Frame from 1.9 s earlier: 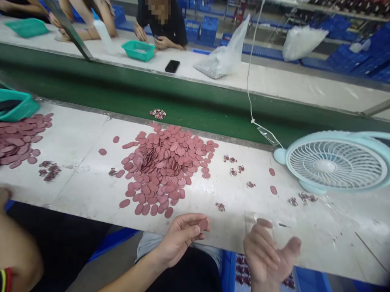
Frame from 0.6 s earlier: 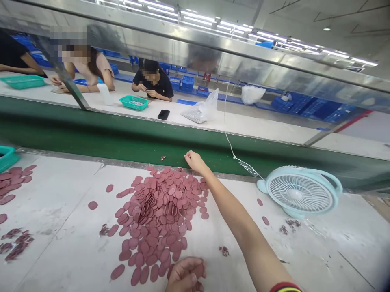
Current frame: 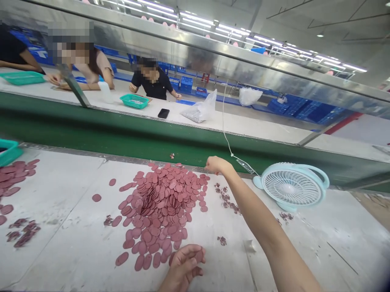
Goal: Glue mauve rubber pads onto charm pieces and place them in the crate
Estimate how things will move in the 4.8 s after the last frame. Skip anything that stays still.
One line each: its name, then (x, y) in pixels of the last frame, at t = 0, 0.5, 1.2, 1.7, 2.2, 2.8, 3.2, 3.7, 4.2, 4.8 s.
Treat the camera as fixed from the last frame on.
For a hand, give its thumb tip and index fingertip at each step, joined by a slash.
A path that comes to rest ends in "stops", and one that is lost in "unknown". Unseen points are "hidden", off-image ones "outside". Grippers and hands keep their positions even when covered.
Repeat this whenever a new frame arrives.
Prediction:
mauve oval rubber pad: (199, 255) (198, 255) (197, 255) (197, 256) (207, 262) (224, 275) (226, 276) (229, 277) (232, 279) outside
small metal charm: (222, 240) (222, 240) (222, 240) (222, 240) (223, 247) (229, 270) (231, 271) (231, 272) (235, 276) outside
right hand: (204, 171)/(206, 170) (179, 168)/(180, 165) (189, 165)/(190, 161) (230, 209)/(226, 211) (226, 254)/(225, 253) (230, 278)/(228, 271) (233, 281)/(231, 273) (234, 280)/(232, 274) (237, 282)/(236, 278) outside

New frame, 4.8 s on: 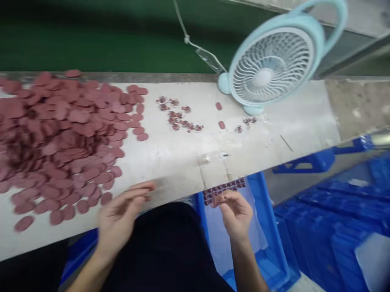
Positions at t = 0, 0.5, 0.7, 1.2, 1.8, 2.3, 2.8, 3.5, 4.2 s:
clear glue bottle: (213, 157) (213, 157) (213, 157) (213, 157) (213, 157) (213, 157) (213, 157) (218, 158) (217, 184)
mauve oval rubber pad: (218, 200) (244, 197) (243, 196) (245, 192) hidden hidden hidden hidden hidden
small metal charm: (219, 199) (244, 197) (243, 196) (245, 192) hidden hidden hidden hidden hidden
bunch of metal charms: (177, 116) (177, 116) (177, 116) (177, 116) (178, 116) (170, 115) (183, 160) stops
small bunch of mauve pads: hidden hidden hidden hidden hidden hidden (134, 111) (144, 169) (140, 194)
right hand: (222, 200)/(222, 198) (243, 194)/(245, 193) (241, 194)/(244, 193) (254, 188)/(254, 188) (171, 127)/(193, 110) (163, 121)/(161, 114) (180, 182)/(179, 169) (220, 153)/(216, 152) (226, 171)/(211, 178)

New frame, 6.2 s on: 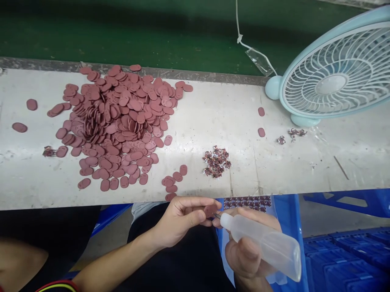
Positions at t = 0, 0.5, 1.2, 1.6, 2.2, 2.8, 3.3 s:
clear glue bottle: hidden (272, 251) (270, 176) (265, 173) stops
mauve oval rubber pad: (210, 210) (209, 211) (206, 208) (192, 197) (192, 197) (206, 207) (209, 207)
small metal charm: hidden hidden hidden hidden (230, 184) (212, 205) (213, 205)
left hand: (207, 214)/(214, 202) (204, 212)/(214, 203) (202, 209)/(209, 199) (187, 197)/(193, 188) (189, 199)/(193, 190) (202, 216)/(199, 209) (204, 213)/(203, 213)

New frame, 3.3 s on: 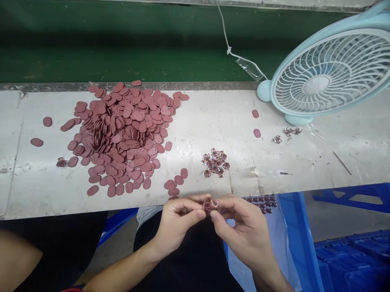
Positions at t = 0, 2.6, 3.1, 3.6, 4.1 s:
clear glue bottle: (264, 172) (264, 172) (264, 172) (264, 180) (238, 212)
mauve oval rubber pad: (208, 206) (276, 214) (283, 210) hidden hidden
small metal charm: (212, 204) (276, 214) (283, 210) hidden hidden
right hand: (212, 214)/(210, 209) (273, 211)/(277, 210) (302, 208)/(286, 203) (278, 172)/(260, 171) (235, 217)/(224, 200)

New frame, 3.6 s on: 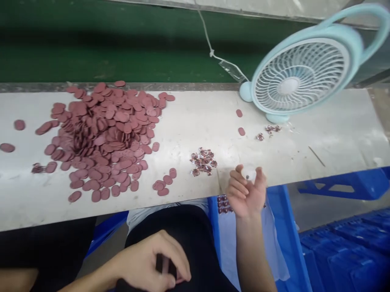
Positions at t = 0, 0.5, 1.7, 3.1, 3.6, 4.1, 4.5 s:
clear glue bottle: (247, 174) (220, 205) hidden hidden (253, 163) (248, 161) (248, 161)
mauve oval rubber pad: hidden (177, 208) (185, 208) (186, 208) (180, 203) stops
small metal charm: hidden hidden hidden hidden hidden (208, 170) (209, 180)
right hand: (259, 166)/(243, 165) (216, 209)/(206, 195) unknown

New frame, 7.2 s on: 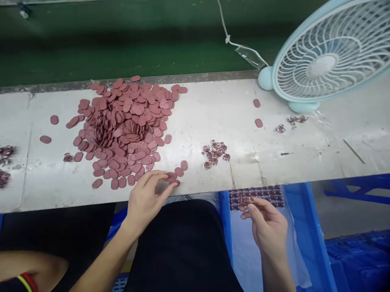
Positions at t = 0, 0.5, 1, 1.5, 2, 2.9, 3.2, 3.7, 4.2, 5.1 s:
clear glue bottle: (267, 156) (267, 156) (267, 156) (267, 156) (267, 156) (261, 219) (258, 223) (263, 227) (263, 225) (248, 173)
mauve oval rubber pad: (245, 200) (239, 222) (229, 218) (233, 219) hidden hidden hidden hidden hidden hidden
small metal charm: (246, 200) (239, 222) (229, 218) (233, 219) hidden hidden hidden hidden hidden hidden
mauve oval rubber pad: (168, 177) (164, 178) (189, 188) (186, 191) (194, 199) (204, 208) (201, 209) (201, 211) (202, 210) (180, 199)
left hand: (173, 185)/(169, 179) (172, 182)/(165, 175) (193, 198)/(185, 193) (187, 191)/(185, 182) (190, 199)/(191, 189) (203, 209)/(210, 196) (202, 212)/(210, 198) (201, 212)/(209, 199) (201, 211)/(210, 199) (179, 198)/(185, 188)
right hand: (247, 205)/(250, 200) (240, 222)/(239, 222) (227, 216)/(227, 216) (231, 217)/(230, 216) (265, 189)/(242, 191) (240, 219)/(234, 199) (236, 221)/(231, 202) (215, 228)/(219, 197) (250, 226)/(236, 205) (203, 171)/(204, 165)

